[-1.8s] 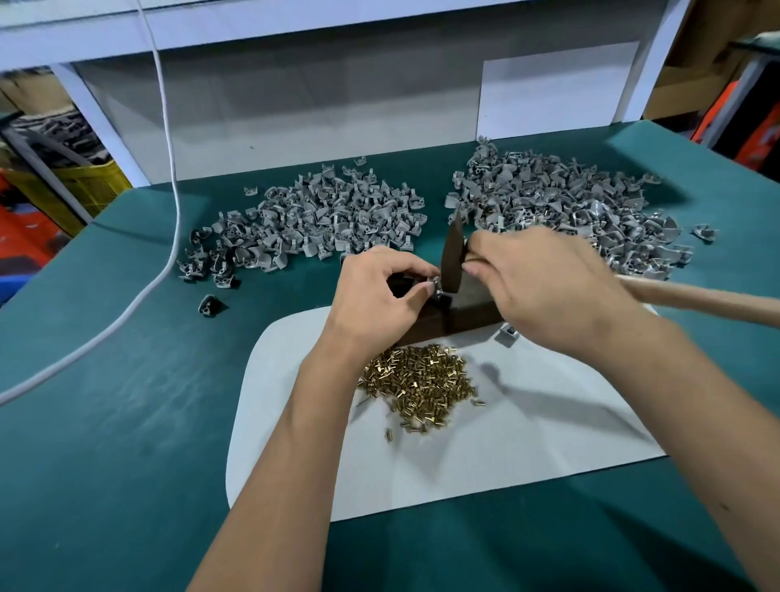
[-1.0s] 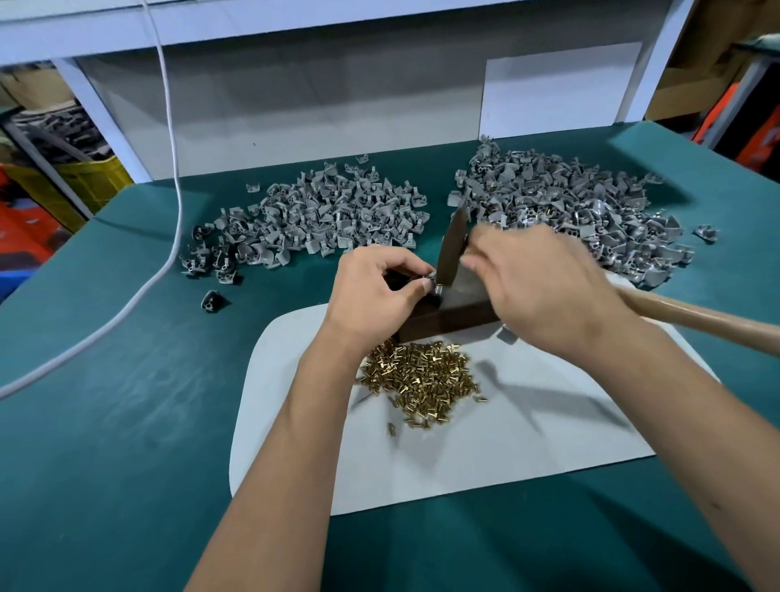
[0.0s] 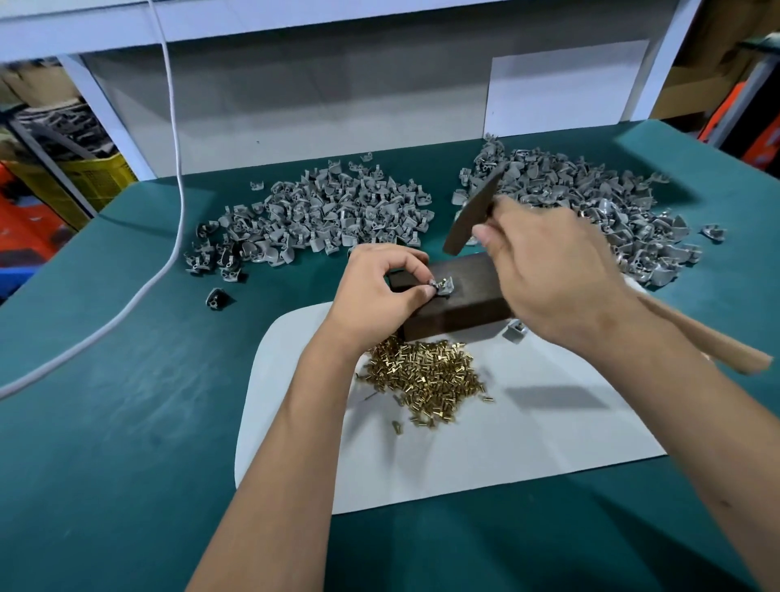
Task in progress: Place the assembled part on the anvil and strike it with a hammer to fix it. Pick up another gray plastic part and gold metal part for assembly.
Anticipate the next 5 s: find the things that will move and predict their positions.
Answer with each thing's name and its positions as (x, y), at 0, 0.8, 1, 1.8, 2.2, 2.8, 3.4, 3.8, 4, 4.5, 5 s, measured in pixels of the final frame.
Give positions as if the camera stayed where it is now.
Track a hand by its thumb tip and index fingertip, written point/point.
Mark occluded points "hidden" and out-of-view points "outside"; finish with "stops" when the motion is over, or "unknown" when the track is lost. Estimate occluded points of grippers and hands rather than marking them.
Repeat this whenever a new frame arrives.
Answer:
hammer with wooden handle: (652, 305) (650, 281) (648, 317) (744, 287) (649, 347) stops
small gray plastic part: hidden hidden hidden hidden hidden hidden hidden (359, 278) (356, 273) (374, 253) (443, 254)
left hand: (431, 292)/(430, 287) (430, 294)/(431, 289) (429, 294)/(430, 289) (427, 284)/(434, 289) (436, 283)/(442, 289) (363, 271)/(372, 246) (360, 271)/(364, 242) (361, 286)/(374, 271) (358, 276)/(371, 253) (382, 260)/(375, 243) (450, 275)/(445, 241)
right hand: (476, 226)/(482, 237) (472, 232)/(487, 246) (460, 251)/(471, 260) (527, 364)/(531, 352) (445, 292)/(443, 276) (495, 250)/(500, 233) (366, 384)/(344, 362) (373, 379)/(375, 373) (375, 371)/(380, 368) (428, 297)/(422, 289) (466, 267)/(478, 244)

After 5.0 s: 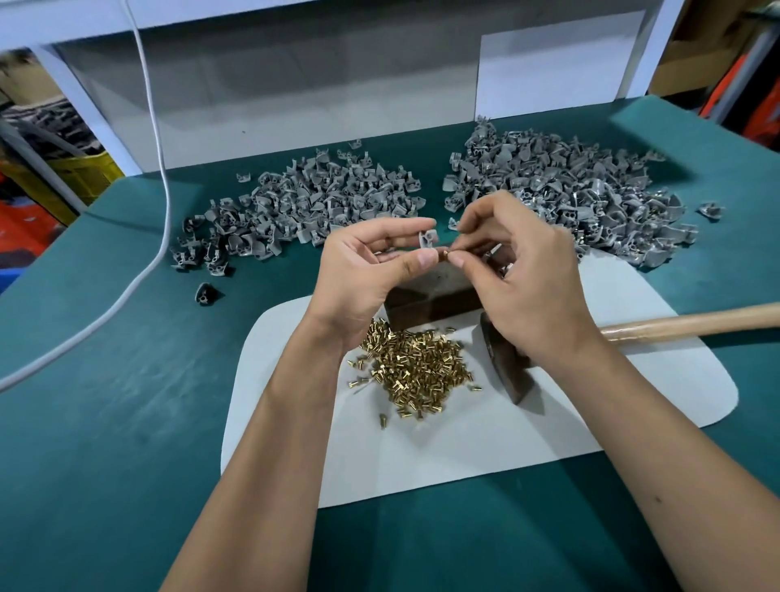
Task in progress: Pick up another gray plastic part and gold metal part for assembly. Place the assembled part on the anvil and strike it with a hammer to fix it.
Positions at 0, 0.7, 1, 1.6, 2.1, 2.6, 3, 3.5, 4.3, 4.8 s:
hammer with wooden handle: (640, 331) (640, 331) (640, 331) (640, 331) (640, 331) (640, 331) (640, 331) (640, 331) (677, 281) (660, 288)
small gray plastic part: (428, 240) (443, 254) (439, 258) (439, 249) (455, 240) (458, 246) (458, 250) (445, 257) (441, 273) (441, 270)
small gold rivet: (444, 253) (451, 259) (450, 257) (448, 254) (459, 240) hidden hidden hidden (439, 268) (439, 268)
left hand: (434, 262)/(429, 227) (441, 280)/(440, 238) (442, 282)/(443, 247) (440, 273)/(437, 241) (451, 271)/(444, 228) (458, 271)/(452, 246) (457, 275)/(452, 252) (445, 270)/(442, 254) (428, 278)/(428, 275) (426, 278)/(428, 274)
right hand: (450, 253)/(462, 229) (458, 259)/(465, 232) (463, 258)/(456, 248) (461, 253)/(455, 238) (472, 237)/(470, 236) (476, 243)/(474, 243) (473, 247)/(467, 246) (519, 328)/(519, 321) (479, 228)/(500, 253) (476, 191)/(484, 198)

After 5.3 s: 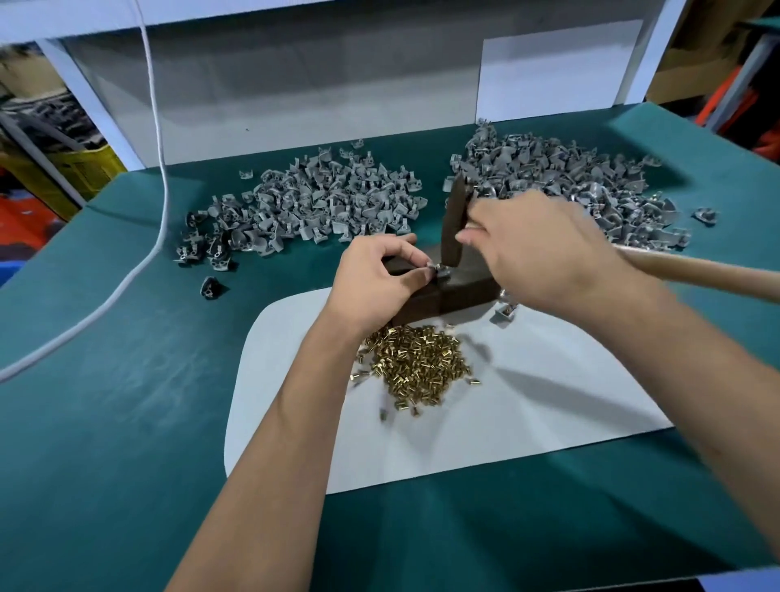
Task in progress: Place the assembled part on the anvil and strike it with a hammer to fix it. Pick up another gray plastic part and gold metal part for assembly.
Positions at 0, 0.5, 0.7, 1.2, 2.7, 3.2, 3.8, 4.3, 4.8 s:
hammer with wooden handle: (640, 261) (627, 288) (650, 264) (643, 294) (625, 295) stops
small gray plastic part: hidden hidden hidden hidden hidden hidden (348, 225) (314, 228) (328, 223)
left hand: (427, 276)/(429, 270) (428, 276)/(430, 271) (428, 275)/(431, 270) (426, 276)/(430, 271) (408, 242)/(417, 248) (334, 268)/(354, 243) (341, 227)/(340, 218) (311, 234)/(313, 222) (337, 237)/(328, 218)
right hand: (461, 218)/(474, 230) (454, 219)/(467, 224) (472, 192)/(484, 198) (461, 229)/(474, 240) (456, 241)/(460, 242) (396, 226)/(395, 222) (350, 221)/(348, 218) (357, 380)/(349, 377) (349, 352)/(348, 355)

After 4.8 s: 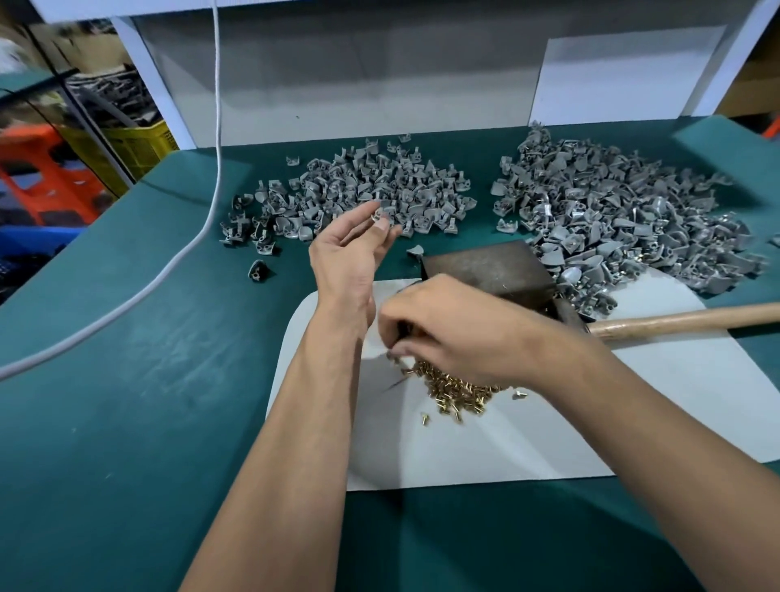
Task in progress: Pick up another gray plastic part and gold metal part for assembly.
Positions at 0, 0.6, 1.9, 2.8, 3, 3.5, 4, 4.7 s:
hammer with wooden handle: (676, 322) (676, 322) (676, 322) (676, 322) (676, 322) (676, 322) (676, 322) outside
small gray plastic part: (380, 216) (497, 245) (501, 247) (511, 240) (510, 244) (513, 244) (518, 245) (481, 274)
small gold rivet: hidden (509, 255) (506, 253) (516, 248) hidden hidden hidden (478, 271)
left hand: (388, 230)/(380, 210) (489, 265)/(494, 230) (494, 269)/(499, 237) (510, 266)/(506, 239) (508, 267)/(504, 244) (511, 268)/(510, 246) (518, 264)/(507, 233) (467, 266)/(475, 258)
right hand: (394, 349)/(394, 351) (517, 253)/(513, 232) (518, 251)/(525, 237) (532, 238)/(527, 235) (533, 241)/(531, 242) (531, 245)/(526, 243) (531, 238)/(516, 242) (592, 344)/(595, 321)

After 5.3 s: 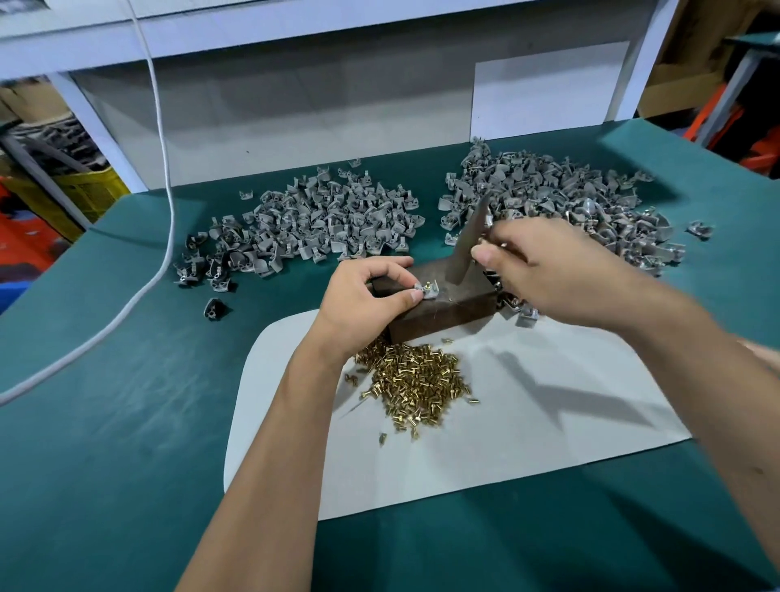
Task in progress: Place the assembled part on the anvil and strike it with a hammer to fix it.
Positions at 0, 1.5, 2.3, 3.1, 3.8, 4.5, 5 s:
hammer with wooden handle: (750, 350) (669, 340) (641, 341) (643, 324) (616, 310) (618, 307) (689, 351)
small gray plastic part: (429, 290) (424, 291) (421, 288) (416, 289) (413, 288) (413, 287) (420, 286)
left hand: (416, 296)/(417, 293) (413, 286)/(418, 289) (414, 282)/(416, 276) (412, 283)/(414, 275) (410, 284)/(410, 275) (408, 284)/(410, 276) (407, 288)/(409, 285)
right hand: (475, 245)/(495, 273) (452, 253)/(469, 271) (444, 254)/(458, 265) (443, 254)/(458, 266) (441, 257)/(457, 269) (440, 259)/(454, 270) (454, 250)/(468, 262)

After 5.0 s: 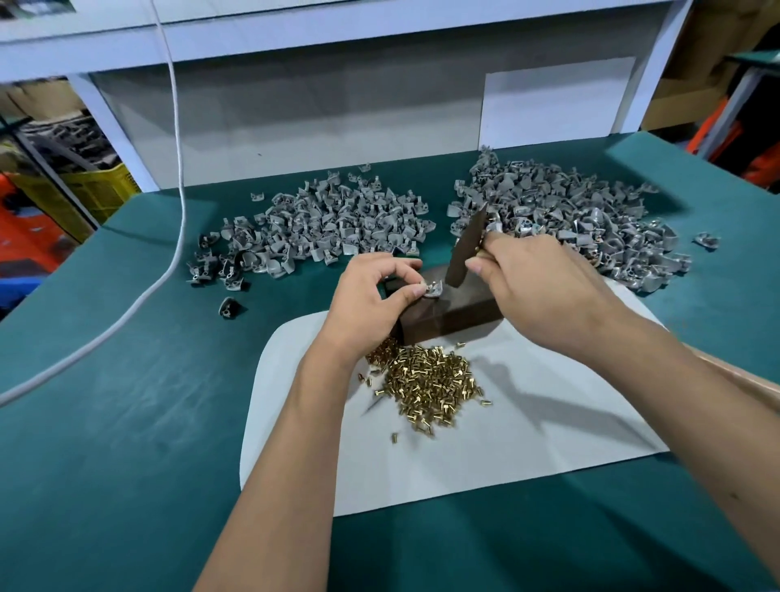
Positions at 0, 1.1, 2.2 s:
hammer with wooden handle: (701, 356) (646, 299) (660, 325)
small gray plastic part: (433, 289) (433, 289) (457, 292)
left hand: (420, 291)/(422, 289) (420, 290)/(425, 289) (444, 289)/(446, 292)
right hand: (470, 255)/(482, 267) (459, 250)/(479, 266) (451, 295)/(454, 287)

